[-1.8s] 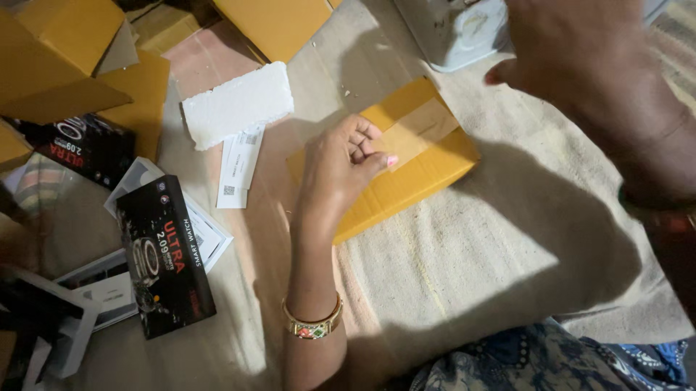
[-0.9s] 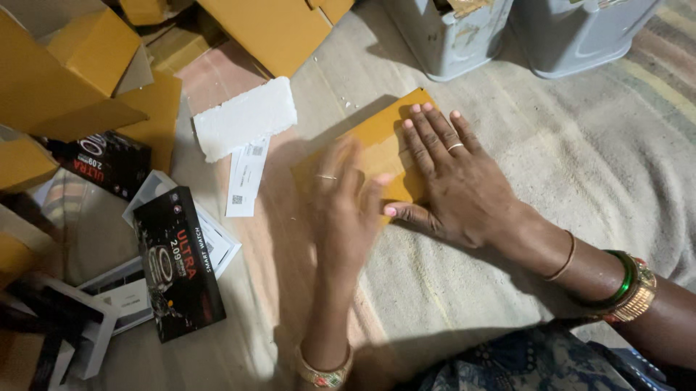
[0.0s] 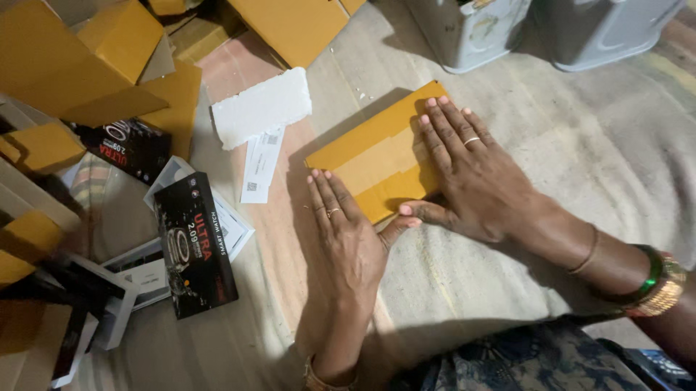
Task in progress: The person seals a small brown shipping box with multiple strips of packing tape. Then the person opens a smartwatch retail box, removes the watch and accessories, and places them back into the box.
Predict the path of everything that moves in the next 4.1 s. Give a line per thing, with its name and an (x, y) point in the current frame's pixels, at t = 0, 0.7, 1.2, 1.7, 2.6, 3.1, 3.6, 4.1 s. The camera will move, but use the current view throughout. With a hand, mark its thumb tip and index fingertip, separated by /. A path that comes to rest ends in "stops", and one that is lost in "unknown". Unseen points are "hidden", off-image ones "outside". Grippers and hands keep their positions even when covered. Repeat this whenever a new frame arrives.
small brown shipping box: (383, 154) (383, 154) (383, 154) (383, 154) (386, 162) (402, 177) (377, 185) (374, 192)
strip of brown packing tape: hidden hidden (485, 19) (501, 66) (547, 33) (457, 129) (385, 134) (381, 132)
left hand: (416, 221)/(327, 178) (435, 55)/outside (422, 30)/outside (456, 54)/outside (410, 147)/(402, 61) (408, 150)/(373, 102) (396, 163)/(351, 116) (393, 154)/(352, 124)
right hand: (404, 212)/(430, 113) outside (502, 15)/(517, 33) (535, 72)/(537, 70) (556, 61)/(557, 67) (480, 120)/(472, 96) (443, 133)/(449, 103) (431, 149)/(437, 97)

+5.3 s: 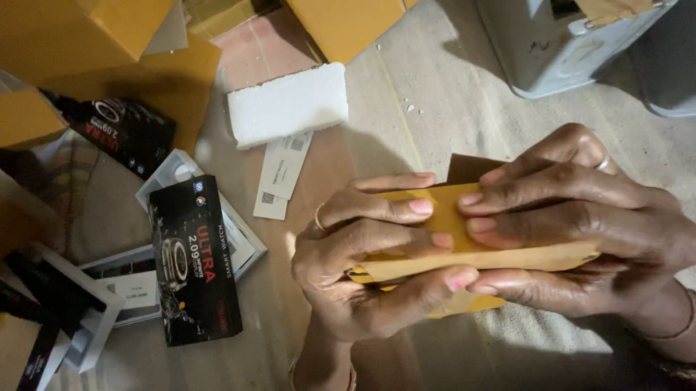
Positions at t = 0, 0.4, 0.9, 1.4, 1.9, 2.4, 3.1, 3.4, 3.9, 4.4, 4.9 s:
small brown shipping box: (462, 241) (453, 244) (449, 248) (445, 246) (443, 255) (434, 220) (417, 186) stops
strip of brown packing tape: (473, 261) (455, 226) (441, 226) (440, 210) (395, 222) (419, 143) (434, 105) stops
strip of brown packing tape: hidden hidden hidden hidden hidden hidden hidden hidden (574, 34) (573, 67) (463, 8)
left hand: (456, 276)/(422, 242) (370, 216)/(387, 173) (440, 248)/(414, 200) (386, 236)/(387, 172) (421, 222)/(401, 186) (366, 169)/(347, 111) (404, 121)/(370, 80) (518, 22)/outside (505, 14)/outside (528, 64)/outside (388, 278)/(334, 252)
right hand: (481, 286)/(496, 227) (477, 258)/(471, 227) (488, 208)/(476, 169) (536, 185)/(518, 160) (444, 225)/(425, 177) (509, 139)/(497, 101) (571, 29)/(589, 16) outside (602, 37)/(606, 62) (622, 83)/(625, 82) (475, 36)/(477, 48)

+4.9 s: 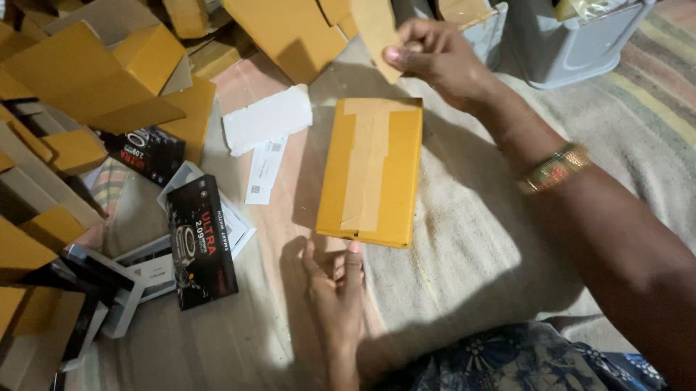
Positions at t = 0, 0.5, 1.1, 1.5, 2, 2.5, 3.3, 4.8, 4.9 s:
small brown shipping box: (371, 171) (356, 172) (439, 102) (438, 99) (438, 104) (441, 102) (427, 87) (419, 76) (415, 74)
strip of brown packing tape: (372, 106) (420, 138) hidden hidden hidden hidden hidden (448, 158) (445, 160)
strip of brown packing tape: (376, 35) (419, 75) (507, 142) (437, 107) (419, 97) (432, 89) (452, 93) (399, 76) (399, 73)
left hand: (353, 247)/(314, 236) (329, 201)/(294, 165) (439, 113)/(430, 50) (431, 116)/(415, 50) (445, 121)/(420, 54) (424, 107)/(412, 69) (421, 116)/(404, 91) (340, 103)/(355, 65) (375, 98)/(360, 67)
right hand: (388, 53)/(395, 61) (431, 100)/(424, 103) (560, 110)/(551, 87) (471, 98)/(471, 63) (472, 75)/(454, 45) (470, 92)/(477, 5) (426, 142)/(421, 68) (475, 18)/(467, 20) (467, 45)/(465, 1)

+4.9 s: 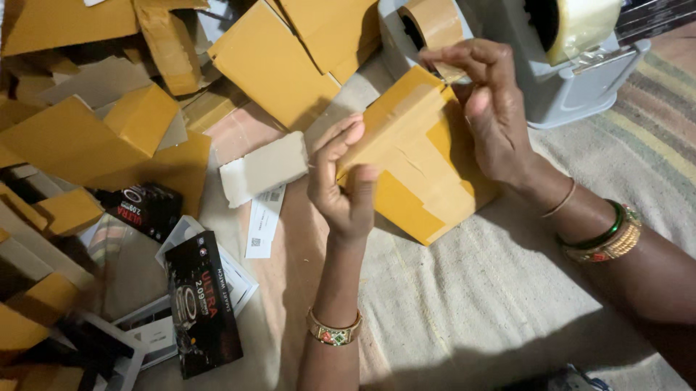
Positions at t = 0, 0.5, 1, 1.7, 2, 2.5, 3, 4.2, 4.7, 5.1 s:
small brown shipping box: (413, 155) (419, 173) (400, 219) (415, 229) (415, 229) (415, 229) (415, 229) (415, 229) (397, 214) (372, 173)
strip of brown packing tape: (449, 223) (459, 225) (433, 247) (432, 258) (432, 258) (432, 258) (432, 258) (432, 258) (446, 234) hidden
strip of brown packing tape: (394, 130) (391, 129) (347, 166) (348, 172) (348, 174) (349, 178) hidden hidden (338, 178) hidden
strip of brown packing tape: hidden hidden hidden hidden hidden hidden hidden (493, 114) (471, 132) (558, 84)
left hand: (372, 159)/(354, 127) (347, 158)/(349, 129) (314, 168)/(315, 180) (372, 143)/(343, 117) (376, 141)/(347, 151) (351, 147)/(318, 129) (392, 86)/(390, 18) (424, 116)/(429, 54) (408, 257)/(433, 243) (381, 219)/(330, 188)
right hand: (462, 108)/(456, 61) (428, 187)/(411, 115) (384, 182)/(394, 117) (344, 223)/(342, 166) (378, 284)/(383, 194) (447, 276)/(400, 204) (464, 62)/(469, 48) (505, 131)/(515, 130) (474, 147)/(461, 140) (568, 99)/(545, 96)

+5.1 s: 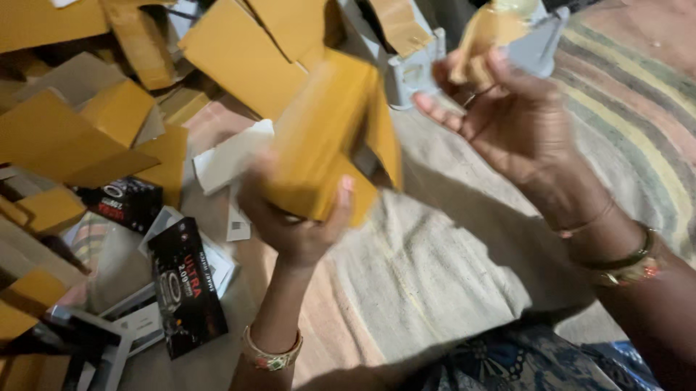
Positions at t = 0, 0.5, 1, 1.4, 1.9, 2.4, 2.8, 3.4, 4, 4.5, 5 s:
small brown shipping box: (332, 139) (362, 165) (364, 190) (366, 189) (366, 189) (365, 187) (363, 184) stops
strip of brown packing tape: (481, 41) (460, 53) (339, 106) (373, 124) (367, 167) (418, 139) (398, 96) (342, 121) (376, 169) (370, 180) (369, 181)
left hand: (347, 185)/(295, 155) (330, 157)/(299, 126) (327, 153)/(297, 168) (342, 158)/(333, 143) (372, 190)/(376, 157) (368, 188)/(334, 134) (366, 205)/(320, 176) (371, 199)/(357, 165) (369, 210)/(351, 164) (368, 221)/(335, 151) (370, 219)/(370, 196)
right hand: (489, 53)/(473, 54) (436, 83)/(434, 88) (344, 121)/(340, 116) (381, 139)/(371, 136) (385, 171)/(402, 181) (433, 142)/(431, 154) (412, 81)/(408, 99) (368, 124)/(378, 126) (412, 170)/(425, 166) (401, 181)/(422, 178) (404, 180)/(422, 165)

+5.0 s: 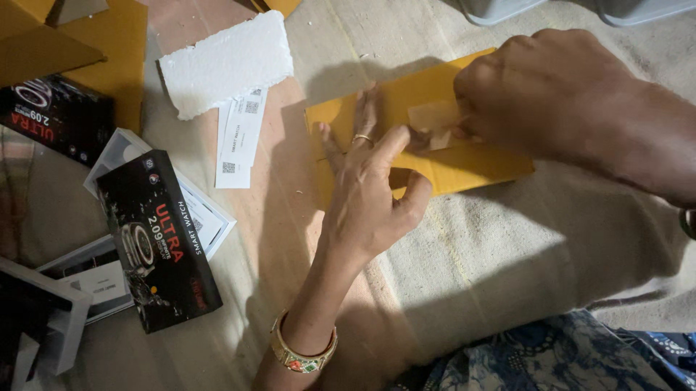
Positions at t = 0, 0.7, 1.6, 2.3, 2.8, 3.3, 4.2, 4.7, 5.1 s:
strip of brown packing tape: (437, 124) (460, 110) (460, 110) (460, 110) (460, 110) (460, 110) (460, 110) hidden hidden
strip of brown packing tape: hidden hidden hidden hidden hidden hidden (492, 15) (377, 124) (376, 122)
left hand: (417, 174)/(416, 142) (412, 177)/(407, 119) (397, 158)/(348, 76) (395, 121)/(341, 66) outside outside outside (350, 124)/(342, 126) (345, 124)/(337, 128)
right hand: (467, 126)/(494, 108) (544, 78)/(580, 14) (410, 187)/(438, 100) (422, 192)/(470, 90) outside unknown

